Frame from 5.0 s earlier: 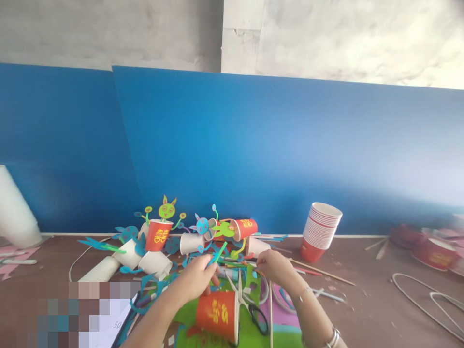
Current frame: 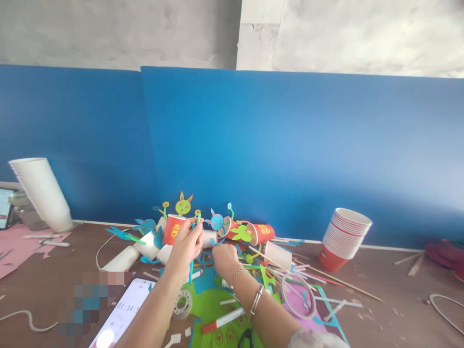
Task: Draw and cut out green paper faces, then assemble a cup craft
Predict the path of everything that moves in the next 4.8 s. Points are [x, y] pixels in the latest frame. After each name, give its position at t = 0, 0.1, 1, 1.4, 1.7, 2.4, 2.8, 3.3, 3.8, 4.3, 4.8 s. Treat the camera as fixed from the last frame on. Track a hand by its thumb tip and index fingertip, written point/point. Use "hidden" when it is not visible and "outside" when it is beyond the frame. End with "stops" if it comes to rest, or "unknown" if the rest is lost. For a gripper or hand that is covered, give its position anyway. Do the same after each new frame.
bunch of green and blue straws: [194, 251] [194, 251] [202, 241] [202, 249] [214, 258] [209, 287] [213, 274] [212, 278] [216, 277] [217, 278] [223, 276]
blue and white striped straw: hidden hidden [219, 253] [218, 244] [232, 254] [237, 314] stops
left hand: [206, 222]/[203, 222] [205, 221]/[202, 223] [215, 231]/[213, 234] [214, 224]/[213, 232] [221, 229]/[224, 239] [243, 264]/[232, 269] [235, 256]/[228, 263] [230, 244]/[228, 248] [229, 245]/[229, 241] [228, 244]/[227, 242] [224, 244]/[225, 239]

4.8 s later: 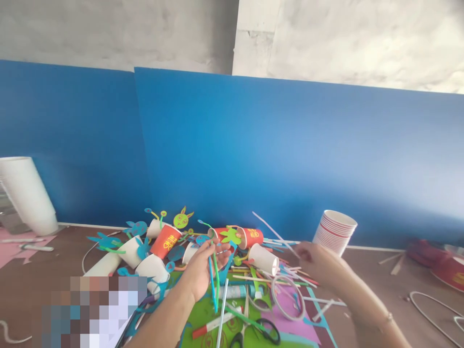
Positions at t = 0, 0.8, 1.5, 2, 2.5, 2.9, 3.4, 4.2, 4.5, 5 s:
bunch of green and blue straws: [215, 278] [208, 269] [218, 277] [218, 279] [216, 276] [217, 277] [219, 280] [221, 272] stops
long pale lilac straw: [277, 236] [236, 260] [227, 273] [229, 292] [224, 304] [222, 302] [223, 304] [227, 303] [227, 303] [231, 302]
left hand: [216, 246]/[218, 242] [203, 238]/[204, 234] [219, 240]/[219, 239] [226, 244]/[224, 239] [223, 241]/[222, 234] [224, 243]/[222, 243] [226, 244]/[226, 245] stops
right hand: [298, 260]/[291, 261] [239, 274]/[227, 253] [228, 272]/[236, 299] [217, 274]/[232, 294] [217, 280]/[229, 297] [215, 280]/[228, 295] [214, 283]/[229, 299] [223, 288]/[229, 305] [220, 285]/[232, 304] [221, 289]/[224, 301]

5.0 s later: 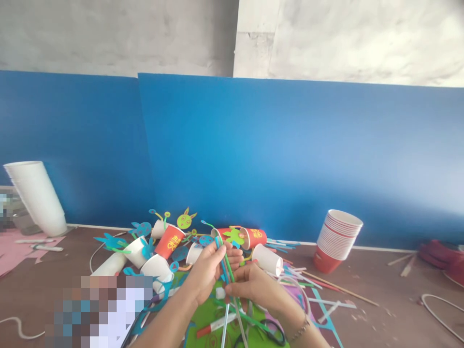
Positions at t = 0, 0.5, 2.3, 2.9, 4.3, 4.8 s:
bunch of green and blue straws: [226, 271] [224, 270] [205, 276] [209, 252] [212, 248] [200, 237]
long pale lilac straw: [235, 301] [234, 300] [185, 313] hidden hidden hidden
clear tape roll: hidden hidden [178, 308] [178, 308] [226, 245] [213, 233]
left hand: [230, 245]/[230, 246] [228, 242]/[228, 244] [226, 252]/[228, 258] [219, 248]/[220, 261] [225, 248]/[229, 236] [212, 235]/[209, 232]
right hand: [224, 288]/[228, 300] [232, 276]/[231, 285] [251, 279]/[252, 290] [219, 287]/[211, 292] [234, 251]/[229, 255] unknown

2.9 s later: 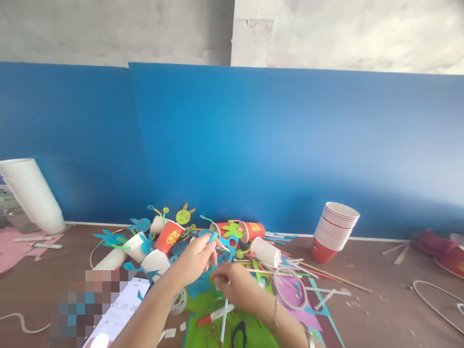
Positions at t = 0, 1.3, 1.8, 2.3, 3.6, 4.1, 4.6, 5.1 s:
bunch of green and blue straws: [208, 246] [211, 242] [198, 232] [190, 228] [213, 245] stops
clear tape roll: [178, 301] [225, 239] [212, 227] [206, 221] [228, 246] stops
left hand: [218, 242]/[219, 254] [224, 242]/[227, 230] [210, 230]/[208, 227] [202, 224]/[200, 221] [224, 246]/[229, 231] [224, 243]/[228, 233] stops
right hand: [218, 279]/[210, 284] [232, 245]/[227, 248] unknown

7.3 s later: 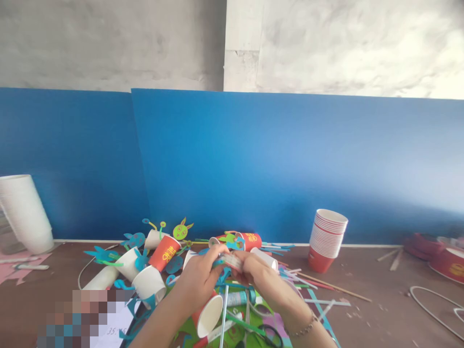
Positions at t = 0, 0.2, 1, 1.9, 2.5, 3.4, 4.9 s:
bunch of green and blue straws: [218, 262] [216, 259] [217, 261] [217, 261] [217, 261] [216, 261] [206, 254]
clear tape roll: [231, 261] [231, 261] [230, 262] [230, 262] [231, 262] [230, 262] [226, 247]
left hand: [223, 263]/[231, 254] [225, 260]/[229, 253] [225, 262]/[230, 253] [225, 263]/[232, 253] [224, 262]/[231, 254] [225, 263]/[232, 254] [219, 249]/[218, 254]

